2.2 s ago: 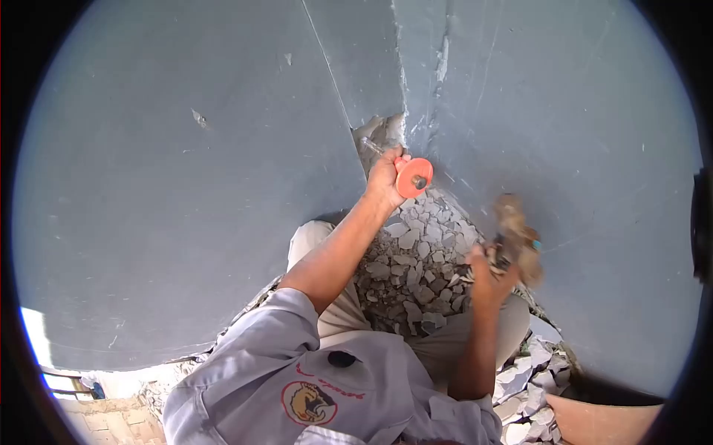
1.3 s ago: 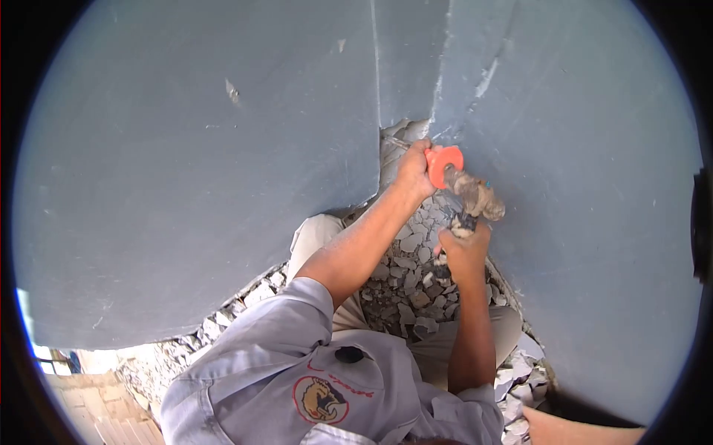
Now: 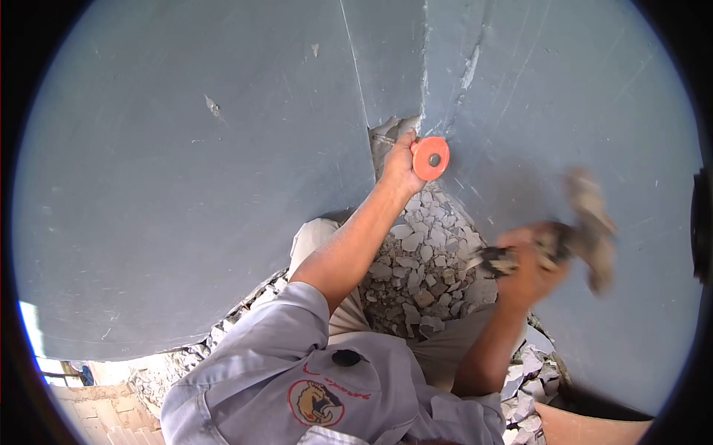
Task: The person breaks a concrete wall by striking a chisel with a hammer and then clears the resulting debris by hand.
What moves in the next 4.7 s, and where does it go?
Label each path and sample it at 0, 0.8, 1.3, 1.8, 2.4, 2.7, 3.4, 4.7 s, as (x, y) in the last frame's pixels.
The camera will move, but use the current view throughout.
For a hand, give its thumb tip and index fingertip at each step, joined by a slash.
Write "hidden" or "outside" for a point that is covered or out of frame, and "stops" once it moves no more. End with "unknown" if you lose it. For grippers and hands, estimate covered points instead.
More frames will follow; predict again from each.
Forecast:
steel chisel with orange hand guard: (421, 155) (402, 141) (420, 224) (395, 189) (393, 185) (392, 185) (388, 184) (405, 199)
hammer with black wrapped handle: (566, 239) (444, 194) (485, 242) (459, 264) (417, 231) (431, 285) (428, 272) (475, 300)
left hand: (408, 132)/(420, 135) (404, 125)/(412, 123) (421, 205)/(423, 208) (398, 167)/(396, 173) (402, 169)/(402, 171) (399, 167)/(400, 170) (395, 165)/(392, 168) (402, 175)/(403, 183)
right hand: (524, 235)/(537, 231) (430, 209)/(429, 205) (462, 250)/(474, 240) (442, 265)/(455, 260) (415, 248)/(425, 243) (423, 263)/(431, 256) (414, 259)/(425, 251) (442, 267)/(453, 262)

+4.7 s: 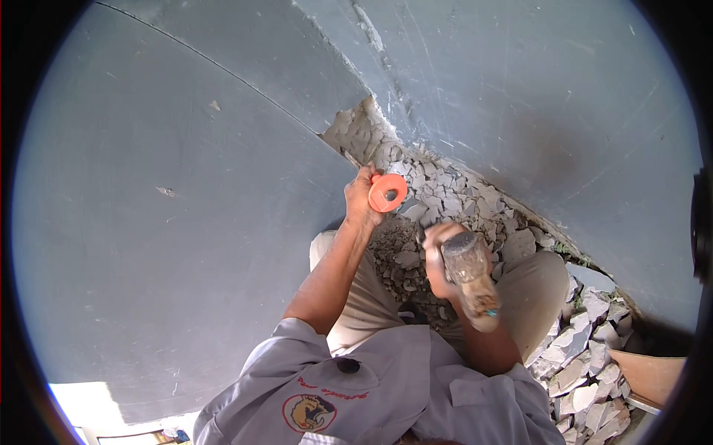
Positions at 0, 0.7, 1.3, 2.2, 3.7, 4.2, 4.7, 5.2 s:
steel chisel with orange hand guard: (381, 186) (366, 185) (360, 178) (355, 175) (353, 181) (348, 183) (376, 205) (385, 180)
hammer with black wrapped handle: (468, 274) (421, 245) (386, 214) (384, 220) (377, 236) (369, 229) (415, 224) (471, 224)
left hand: (368, 163)/(372, 171) (360, 163)/(361, 170) (356, 156)/(359, 160) (351, 153)/(354, 160) (357, 162)/(366, 166) (351, 160)/(359, 167) (377, 184)/(382, 188) (375, 167)/(381, 167)
right hand: (416, 249)/(428, 239) (403, 254)/(409, 242) (390, 232)/(397, 224) (388, 236)/(398, 225) (382, 230)/(390, 217) (381, 240)/(389, 227) (399, 237)/(409, 224) (438, 217)/(447, 209)

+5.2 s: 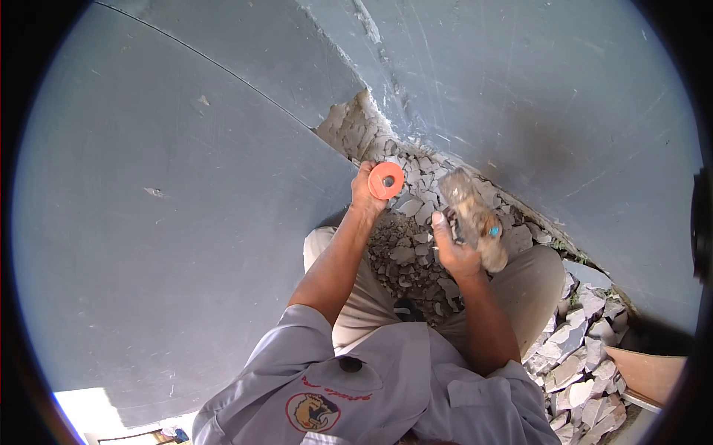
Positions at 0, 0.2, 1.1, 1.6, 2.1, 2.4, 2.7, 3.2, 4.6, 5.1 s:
steel chisel with orange hand guard: (380, 176) (371, 175) (371, 179) (377, 189) (393, 208) (379, 178) (372, 139) (373, 114) (392, 205) (425, 200)
hammer with black wrapped handle: (470, 222) (401, 206) (405, 212) (434, 201) (433, 197) (440, 200) (456, 170) (427, 64) (456, 232) (460, 193)
left hand: (370, 162)/(377, 163) (362, 159)/(372, 159) (364, 161)/(373, 164) (379, 172)/(384, 176) (397, 192)/(400, 194) (373, 158)/(379, 160) (366, 131)/(371, 126) (354, 115)/(360, 103) (395, 190)/(397, 192) (428, 184)/(430, 183)
right hand: (437, 215)/(446, 207) (396, 226)/(406, 215) (399, 229)/(409, 221) (418, 214)/(426, 202) (419, 215)/(428, 201) (422, 214)/(429, 198) (425, 178)/(435, 164) (389, 87)/(400, 84) (445, 235)/(450, 230) (444, 204)/(470, 190)

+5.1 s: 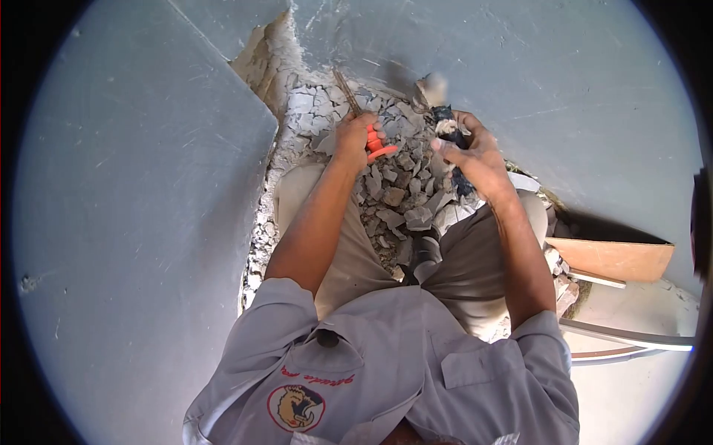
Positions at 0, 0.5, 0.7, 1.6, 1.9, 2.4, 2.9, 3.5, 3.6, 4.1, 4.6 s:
steel chisel with orange hand guard: (371, 133) (359, 143) (328, 152) (162, 267) (164, 260) (171, 253) (331, 186) (340, 77) (341, 67) (329, 37) (328, 40)
hammer with black wrapped handle: (446, 125) (602, 124) (627, 96) (614, 70) (573, 96) (448, 148) (455, 137) (583, 180) (618, 206) (622, 167) (579, 133)
left hand: (373, 115)/(373, 114) (372, 127)/(370, 123) (346, 145)/(342, 137) (167, 237)/(170, 233) (175, 230)/(178, 232) (180, 225)/(185, 228) (319, 156)/(335, 162) (319, 42)/(328, 51) (316, 32)/(327, 40) (295, 15)/(306, 17) (298, 15)/(304, 17)
right hand: (436, 139)/(448, 120) (557, 125)/(577, 115) (592, 89)/(612, 89) (588, 69)/(604, 60) (544, 97)/(544, 88) (445, 174)/(445, 167) (453, 167)/(456, 150) (552, 176)/(555, 151) (581, 180)/(581, 151) (541, 111)/(546, 95) (503, 92)/(508, 89)

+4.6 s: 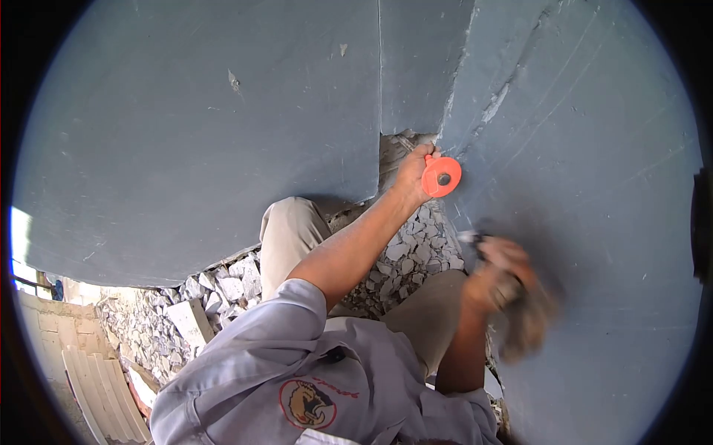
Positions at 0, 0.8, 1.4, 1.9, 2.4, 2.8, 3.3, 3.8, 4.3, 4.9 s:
steel chisel with orange hand guard: (432, 168) (435, 200) (440, 198) (438, 189) (431, 186) (430, 180) (422, 216) (426, 204) (417, 198) (408, 198)
hammer with black wrapped handle: (518, 303) (479, 250) (468, 292) (457, 247) (464, 241) (456, 230) (475, 273) (514, 331) (476, 303) (433, 248)
left hand: (430, 142)/(431, 146) (437, 180)/(436, 185) (446, 174)/(450, 173) (447, 163)/(451, 163) (440, 165)/(445, 166) (438, 159)/(443, 160) (429, 197)/(431, 199) (427, 178)/(428, 186) (422, 170)/(423, 179) (411, 176)/(412, 185)
right hand: (477, 244)/(482, 245) (453, 258)/(467, 246) (454, 270)/(466, 260) (441, 250)/(455, 241) (443, 256)/(453, 249) (440, 244)/(446, 240) (451, 281)/(460, 275) (477, 282)/(481, 280) (458, 278)/(467, 268) (418, 269)/(426, 263)

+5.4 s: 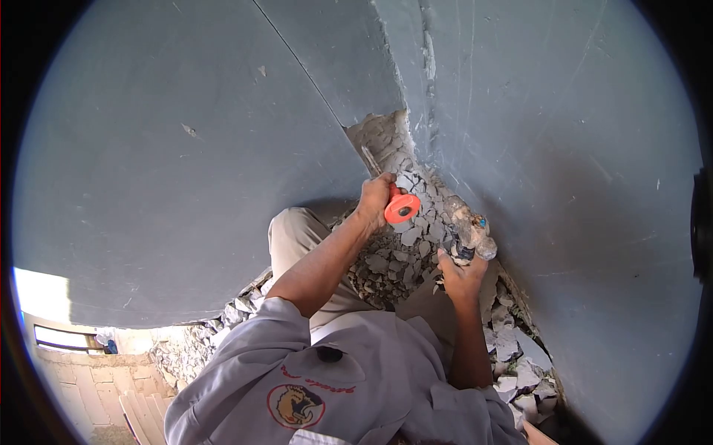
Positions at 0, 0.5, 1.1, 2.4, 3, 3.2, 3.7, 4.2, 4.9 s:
steel chisel with orange hand guard: (396, 198) (373, 175) (371, 176) (409, 216) (404, 180) (398, 180) (391, 186) (390, 188) (410, 180)
hammer with black wrapped handle: (468, 234) (397, 218) (433, 256) (462, 245) (441, 212) (473, 232) (472, 236) (433, 232) (442, 212)
left hand: (394, 173)/(397, 181) (375, 152)/(379, 158) (373, 153)/(375, 158) (411, 196)/(411, 203) (399, 163)/(403, 166) (396, 164)/(400, 167) (390, 167)/(393, 171) (392, 170)/(395, 175) (404, 170)/(406, 173)
right hand: (444, 250)/(454, 240) (396, 239)/(406, 232) (409, 250)/(421, 246) (440, 259)/(456, 247) (433, 243)/(437, 237) (444, 245)/(456, 235) (441, 244)/(450, 235) (416, 250)/(427, 243) (436, 241)/(446, 234)

